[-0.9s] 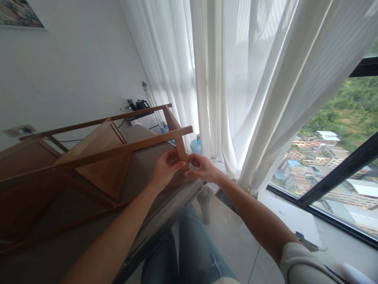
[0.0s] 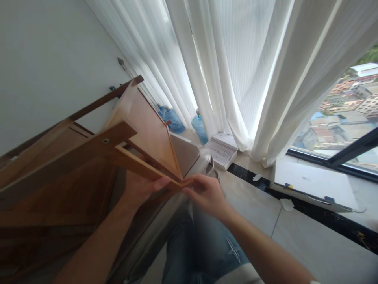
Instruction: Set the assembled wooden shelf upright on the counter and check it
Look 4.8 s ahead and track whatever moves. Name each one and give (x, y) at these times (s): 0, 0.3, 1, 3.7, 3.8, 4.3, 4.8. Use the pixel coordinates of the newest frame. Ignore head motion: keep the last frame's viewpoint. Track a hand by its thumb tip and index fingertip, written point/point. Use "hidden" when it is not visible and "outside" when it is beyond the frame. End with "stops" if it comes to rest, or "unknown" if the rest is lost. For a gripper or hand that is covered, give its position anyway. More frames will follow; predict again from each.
three-tier wooden shelf: (77, 170) (75, 173) (74, 167) (47, 181) (47, 181) (53, 179) (105, 160)
right hand: (183, 190)/(183, 184) (184, 190)/(184, 187) (187, 191)/(185, 185) (115, 170)/(149, 136) (124, 171)/(151, 139) (136, 180)/(147, 156) outside/(9, 250)

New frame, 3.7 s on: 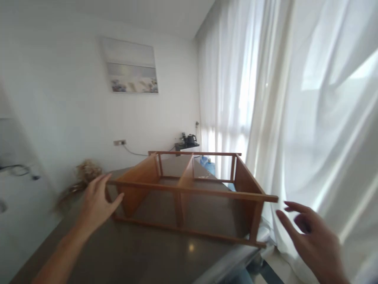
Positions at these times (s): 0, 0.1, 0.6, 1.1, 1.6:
left hand: (125, 192)/(117, 175) (140, 191)/(141, 174) (151, 186)/(149, 188) (109, 204)/(107, 200) (110, 199)/(111, 204)
right hand: (281, 216)/(287, 208) (277, 217)/(281, 208) (256, 220)/(255, 209) (211, 234)/(211, 219) (180, 205)/(187, 193)

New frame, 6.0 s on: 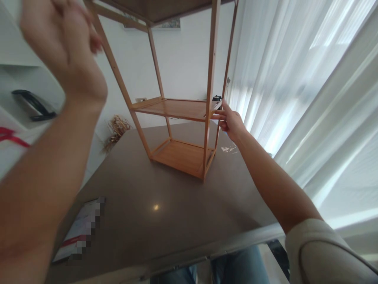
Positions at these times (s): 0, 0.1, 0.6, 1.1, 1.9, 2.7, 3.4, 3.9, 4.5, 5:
three-tier wooden shelf: (177, 108) (177, 109) (176, 110) (167, 112) (163, 111) stops
right hand: (223, 102)/(218, 114) (227, 119)/(221, 124) (203, 156)/(205, 153) (208, 152)/(208, 149) (209, 146)/(206, 142) (210, 159)/(211, 153) (207, 147)/(205, 144) (211, 144)/(208, 140) (210, 142)/(207, 142) (209, 146)/(207, 147)

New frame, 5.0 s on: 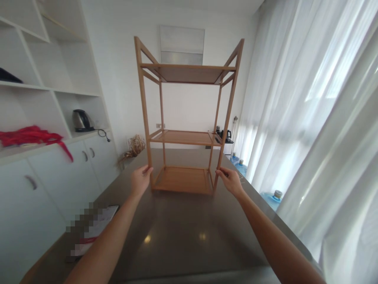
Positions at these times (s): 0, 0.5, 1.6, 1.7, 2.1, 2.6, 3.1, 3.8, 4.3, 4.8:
left hand: (152, 168)/(151, 166) (155, 160)/(155, 160) (188, 188)/(186, 190) (180, 189)/(177, 189) (162, 181)/(160, 179) (162, 180)/(159, 178) (163, 183)/(158, 181) (163, 183)/(158, 184) (162, 183)/(159, 185) (159, 179)/(157, 182)
right hand: (218, 170)/(216, 171) (212, 182)/(210, 178) (217, 164)/(215, 163) (216, 167)/(215, 166) (207, 173)/(209, 173) (207, 175)/(207, 175) (207, 178)/(207, 177) (207, 178)/(207, 178) (208, 178)/(206, 179) (204, 183)/(202, 186)

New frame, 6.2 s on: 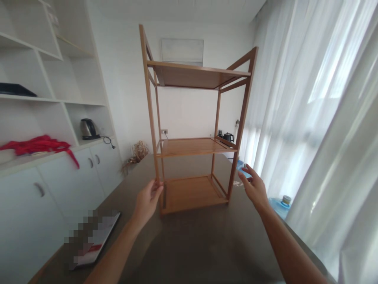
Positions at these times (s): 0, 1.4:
left hand: (163, 189)/(161, 182) (153, 176)/(152, 178)
right hand: (239, 174)/(243, 166) (226, 189)/(224, 185)

